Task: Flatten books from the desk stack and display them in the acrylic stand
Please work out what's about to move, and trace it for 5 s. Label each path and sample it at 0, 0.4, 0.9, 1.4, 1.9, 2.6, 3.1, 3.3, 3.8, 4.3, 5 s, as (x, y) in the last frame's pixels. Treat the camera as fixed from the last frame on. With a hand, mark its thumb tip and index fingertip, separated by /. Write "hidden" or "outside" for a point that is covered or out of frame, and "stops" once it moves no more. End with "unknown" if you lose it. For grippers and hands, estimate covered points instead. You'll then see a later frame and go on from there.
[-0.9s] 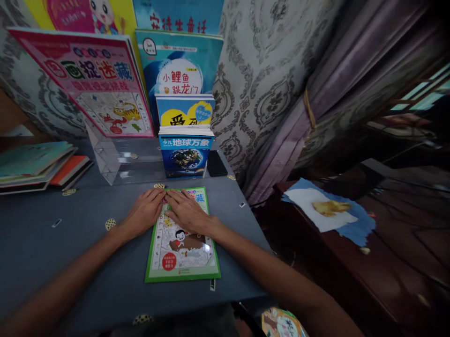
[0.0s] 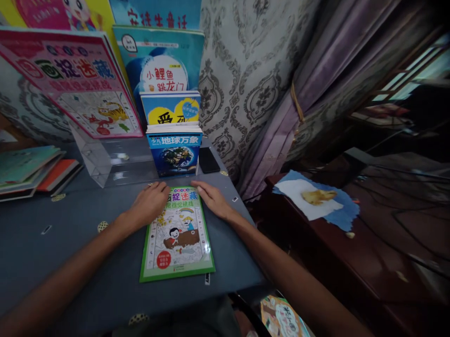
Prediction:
left hand: (167, 195)/(169, 198) (186, 197)/(197, 191) (183, 200)/(199, 198) (185, 209)/(201, 209) (189, 226)/(202, 220) (183, 244)/(206, 243) (193, 272)/(211, 273) (192, 274)/(212, 274) (169, 278)/(186, 267) (167, 298)/(182, 278) (123, 305)/(149, 286)
right hand: (195, 189)/(188, 185) (202, 179)/(196, 179) (198, 182)/(192, 183) (198, 195)/(191, 185) (198, 197)/(189, 189) (190, 210)/(183, 194) (190, 219)/(184, 206) (193, 230)/(186, 214) (198, 267)/(191, 228) (191, 297)/(173, 271) (148, 325)/(137, 280)

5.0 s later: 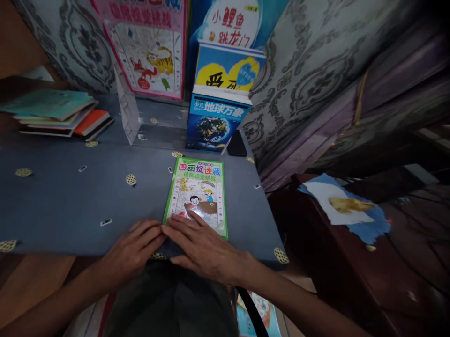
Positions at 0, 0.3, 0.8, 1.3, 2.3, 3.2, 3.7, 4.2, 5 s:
green hidden-picture puzzle book: (196, 195) (196, 195) (196, 195) (196, 195) (189, 181) (194, 160) (197, 162) (193, 159) outside
left hand: (149, 242)/(172, 235) (147, 240)/(172, 233) (152, 234)/(175, 233) (186, 176)/(186, 162) (176, 158)/(178, 151) (168, 160)/(174, 149) (167, 166)/(172, 151) (166, 162)/(171, 152) (82, 42)/(75, 40)
right hand: (170, 262)/(162, 227) (167, 220)/(160, 199) (176, 174)/(170, 165) (201, 173)/(202, 163) (207, 168)/(204, 171) (217, 164)/(208, 163) (218, 165)/(210, 166) (218, 162)/(215, 169) (177, 50)/(182, 72)

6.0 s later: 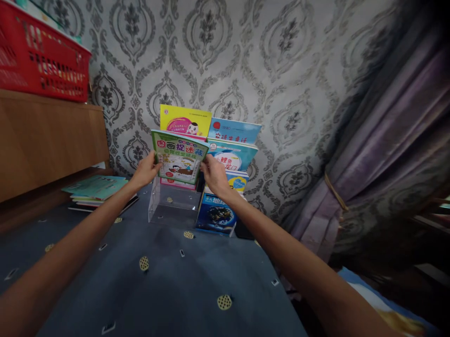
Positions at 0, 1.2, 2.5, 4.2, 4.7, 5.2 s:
right hand: (202, 164)/(198, 163) (191, 171)/(187, 159) (190, 175)/(184, 163) (170, 278)/(160, 270) (169, 281)/(160, 271) (168, 282)/(159, 271)

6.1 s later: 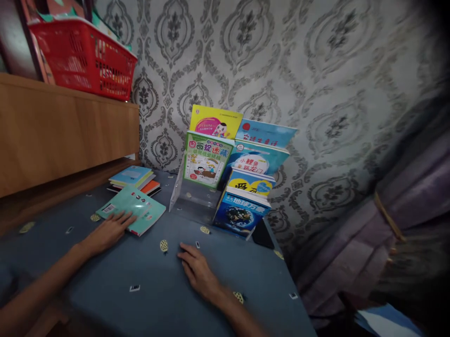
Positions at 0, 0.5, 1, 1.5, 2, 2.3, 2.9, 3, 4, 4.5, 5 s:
teal and white Journey to the West book: (131, 210) (142, 241) (161, 252) (212, 279) stops
left hand: (121, 226)/(136, 217) (130, 267)/(153, 254) (137, 243)/(139, 230) (173, 257)/(180, 237) (177, 239)/(189, 224) (177, 243)/(188, 226) (180, 243)/(189, 232) (180, 243)/(190, 232) (245, 319)/(253, 311) outside/(251, 334) (203, 323)/(213, 283)
right hand: (184, 263)/(175, 255) (187, 255)/(179, 245) (184, 258)/(178, 250) (184, 267)/(179, 265) (179, 273)/(170, 269) (184, 258)/(178, 248) (193, 263)/(189, 249) (198, 266)/(194, 250) (248, 276)/(239, 264) (242, 280)/(238, 265) (240, 278)/(235, 263)

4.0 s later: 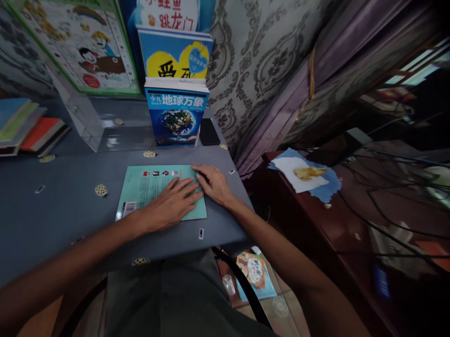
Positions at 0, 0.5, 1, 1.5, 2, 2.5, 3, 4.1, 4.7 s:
teal and white Journey to the West book: (161, 192) (161, 192) (161, 192) (161, 190) (159, 190) (155, 195) (155, 190) (160, 202) (160, 202)
left hand: (195, 205)/(203, 196) (192, 223)/(201, 210) (162, 226)/(164, 196) (142, 214)/(151, 205) (136, 213)/(145, 207) (110, 209)/(123, 202) unknown
right hand: (197, 175)/(188, 169) (192, 181)/(187, 171) (190, 180)/(185, 170) (192, 176)/(189, 180) (194, 175)/(190, 184) (196, 191)/(193, 202) (184, 168)/(186, 158) (157, 182)/(155, 185) (130, 186)/(131, 180)

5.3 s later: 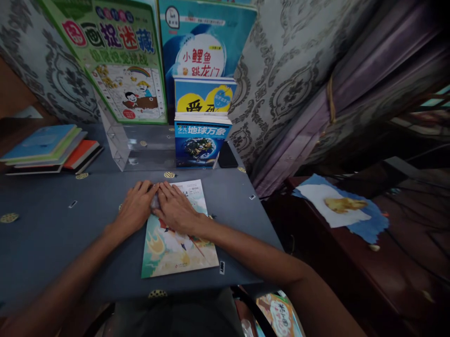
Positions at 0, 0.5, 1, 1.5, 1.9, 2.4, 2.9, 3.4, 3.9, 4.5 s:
left hand: (148, 199)/(160, 188) (155, 200)/(165, 189) (158, 198)/(171, 188) (156, 196)/(170, 187) (171, 194)/(189, 187) (183, 195)/(201, 190) (185, 199)/(203, 191) (188, 204)/(206, 197) (187, 206)/(205, 203) (192, 218)/(211, 216)
right hand: (150, 209)/(155, 188) (154, 212)/(162, 188) (167, 212)/(175, 188) (195, 197)/(190, 187) (205, 180)/(195, 178) (206, 179)/(195, 176) (207, 180)/(197, 179) (208, 182)/(198, 184) (205, 188)/(196, 189) (211, 198)/(199, 199)

